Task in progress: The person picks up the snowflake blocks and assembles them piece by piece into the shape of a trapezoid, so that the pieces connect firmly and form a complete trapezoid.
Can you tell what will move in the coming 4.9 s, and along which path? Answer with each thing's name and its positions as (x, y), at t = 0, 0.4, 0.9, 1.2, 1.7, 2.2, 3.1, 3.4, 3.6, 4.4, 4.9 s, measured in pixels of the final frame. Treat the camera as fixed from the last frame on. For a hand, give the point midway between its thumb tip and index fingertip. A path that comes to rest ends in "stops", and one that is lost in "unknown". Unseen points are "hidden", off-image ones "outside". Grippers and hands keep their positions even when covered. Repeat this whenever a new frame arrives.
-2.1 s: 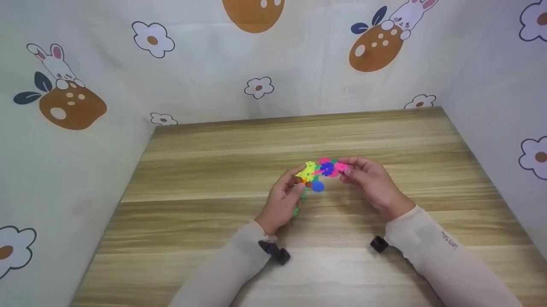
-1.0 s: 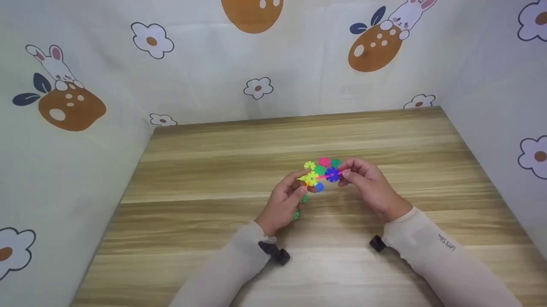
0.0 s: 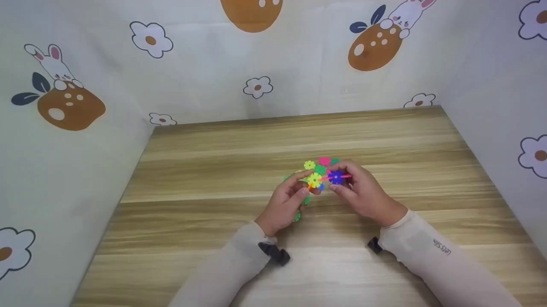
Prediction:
blue snowflake block: (320, 187) (320, 187) (316, 186) (327, 196) (334, 205) (338, 200) (348, 165) (350, 165) (353, 167) (353, 172) (351, 180)
left hand: (307, 182) (304, 179) (298, 175) (299, 175) (299, 176) (299, 176) (299, 176) (302, 177) (302, 178) stops
right hand: (326, 181) (328, 174) (321, 198) (326, 202) (332, 209) (335, 199) (345, 164) (342, 165) (341, 167) (336, 172) (324, 182)

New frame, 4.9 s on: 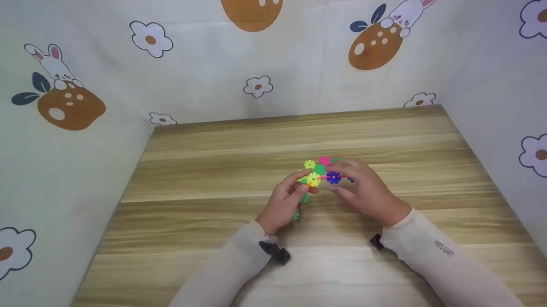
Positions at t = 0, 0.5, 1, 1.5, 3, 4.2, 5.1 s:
multicolored snowflake block chain: (314, 179) (317, 179) (302, 195) (291, 197) (297, 209) (299, 214) (304, 214)
blue snowflake block: (351, 179) (351, 180) (331, 199) (311, 218) (312, 242) (307, 251) (311, 252)
pink snowflake block: (333, 172) (333, 172) (333, 172) (333, 172) (336, 200) (330, 181) (333, 181)
left hand: (305, 180) (295, 176) (298, 179) (290, 177) (303, 175) (315, 186) (313, 182)
right hand: (324, 181) (326, 182) (311, 200) (318, 193) (333, 199) (325, 183) (320, 178)

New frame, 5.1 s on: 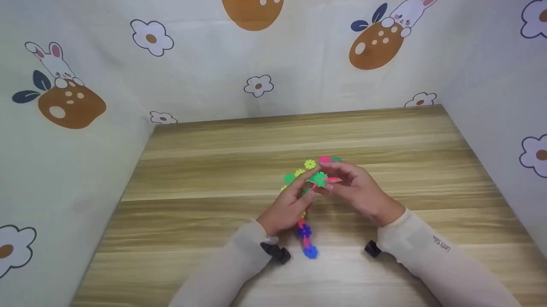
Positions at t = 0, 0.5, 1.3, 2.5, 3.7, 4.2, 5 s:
multicolored snowflake block chain: (303, 213) (315, 206) (357, 210) (357, 215) (354, 221) (351, 221) (352, 216)
blue snowflake block: (311, 252) (320, 250) (346, 253) (348, 256) (345, 267) (340, 265) (336, 256)
pink snowflake block: (333, 180) (337, 174) (337, 170) (330, 179) (321, 189) (322, 186) (329, 178)
yellow snowflake block: (284, 188) (286, 190) (288, 191) (293, 195) (309, 190) (310, 185) (317, 175)
left hand: (313, 182) (307, 178) (285, 187) (289, 195) (305, 189) (302, 181) (298, 207)
right hand: (320, 178) (324, 176) (333, 174) (330, 183) (320, 192) (322, 188) (328, 179)

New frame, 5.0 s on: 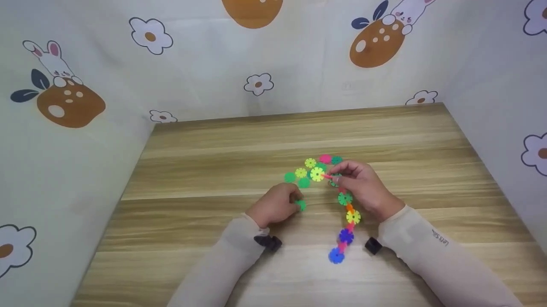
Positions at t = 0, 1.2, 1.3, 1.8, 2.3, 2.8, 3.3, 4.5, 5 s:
blue snowflake block: (337, 255) (336, 262) (337, 262) (348, 262) (346, 266) (348, 266) (342, 257) stops
pink snowflake block: (329, 177) (325, 181) (325, 182) (325, 183) (325, 185) (324, 187) (329, 179) stops
yellow snowflake block: (317, 174) (313, 179) (313, 180) (313, 183) (313, 184) (313, 186) (318, 176) stops
green snowflake block: (301, 206) (300, 179) (300, 179) (304, 182) (304, 183) (306, 183) (308, 176) stops
green snowflake block: (290, 177) (290, 177) (290, 177) (290, 177) (290, 177) (290, 177) (290, 177) (286, 196) (295, 182)
left hand: (298, 206) (296, 182) (296, 182) (300, 184) (302, 186) (303, 187) (288, 177) (283, 197) (290, 182)
right hand: (328, 178) (325, 183) (325, 184) (323, 183) (321, 187) (320, 189) (326, 180) stops

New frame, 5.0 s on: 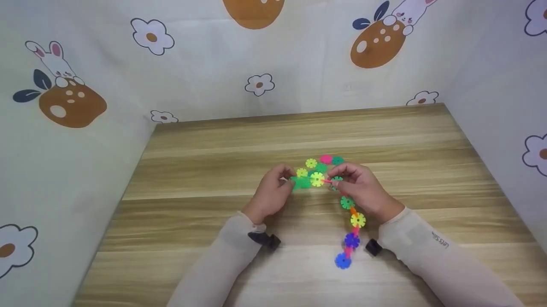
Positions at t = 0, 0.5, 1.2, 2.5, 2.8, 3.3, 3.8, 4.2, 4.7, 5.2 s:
blue snowflake block: (343, 261) (342, 262) (341, 261) (327, 242) (324, 246) (328, 259) (332, 265) stops
yellow snowflake block: (317, 179) (316, 180) (321, 180) (344, 164) (342, 171) (334, 180) stops
green snowflake block: (307, 178) (306, 178) (310, 179) (336, 159) (334, 165) (327, 175) (324, 178) stops
green snowflake block: (296, 182) (293, 175) (299, 177) (328, 154) (327, 160) (319, 170) (315, 174) stops
green snowflake block: (305, 183) (305, 183) (305, 183) (305, 183) (309, 187) (309, 194) (312, 206) (312, 213) (310, 217) (309, 206)
left hand: (291, 182) (291, 175) (296, 176) (300, 183) (304, 194) (302, 198) (305, 206) (309, 215) (306, 220) (304, 209)
right hand: (327, 182) (327, 183) (325, 178) (338, 166) (336, 169) (326, 180) stops

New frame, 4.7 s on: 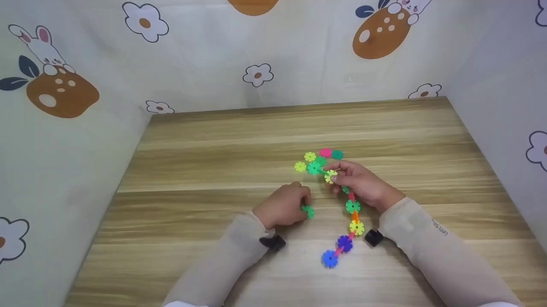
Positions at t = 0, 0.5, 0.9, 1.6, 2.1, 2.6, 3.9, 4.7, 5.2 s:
blue snowflake block: (329, 259) (330, 260) (330, 260) (327, 258) (326, 255) (325, 257) (323, 263) (318, 249) (320, 251)
green snowflake block: (314, 168) (313, 168) (314, 169) (315, 165) (317, 161) (315, 162) (312, 167) (319, 157) (320, 158)
green snowflake block: (308, 211) (307, 200) (304, 183) (306, 177) (313, 171) (314, 173) hidden (321, 166) (321, 167)
yellow snowflake block: (300, 167) (300, 167) (300, 167) (300, 167) (300, 167) (300, 167) hidden (306, 177) (304, 184)
left hand: (303, 214) (302, 203) (299, 188) (300, 183) (310, 180) (313, 174) (316, 171) (302, 176) (299, 183)

